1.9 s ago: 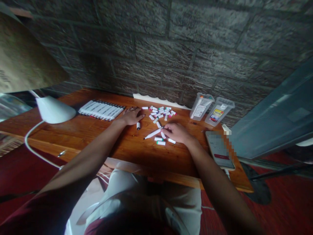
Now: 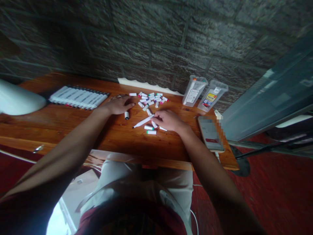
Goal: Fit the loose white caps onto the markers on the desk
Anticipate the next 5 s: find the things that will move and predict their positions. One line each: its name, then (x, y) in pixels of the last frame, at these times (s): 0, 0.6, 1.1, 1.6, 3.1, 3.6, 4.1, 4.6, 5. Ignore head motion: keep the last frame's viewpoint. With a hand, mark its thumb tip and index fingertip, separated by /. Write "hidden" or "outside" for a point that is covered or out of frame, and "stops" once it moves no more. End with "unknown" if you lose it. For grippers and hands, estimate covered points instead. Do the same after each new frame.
right hand: (152, 119)/(155, 122) (152, 120)/(154, 121) (152, 120)/(154, 121) (152, 120)/(154, 122) (151, 119)/(153, 124) (150, 115)/(154, 122) (149, 107)/(155, 122) (150, 112)/(155, 121) (150, 113)/(156, 122)

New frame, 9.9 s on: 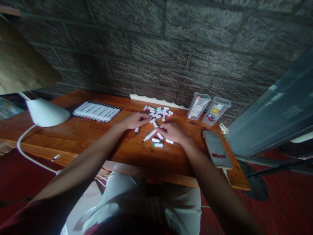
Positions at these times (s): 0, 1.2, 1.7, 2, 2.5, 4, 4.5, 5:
right hand: (157, 130)/(160, 134) (157, 130)/(159, 134) (157, 130)/(159, 134) (157, 130)/(159, 134) (156, 130)/(159, 134) (156, 132)/(158, 134) (155, 134)/(158, 135) (155, 136)/(157, 136)

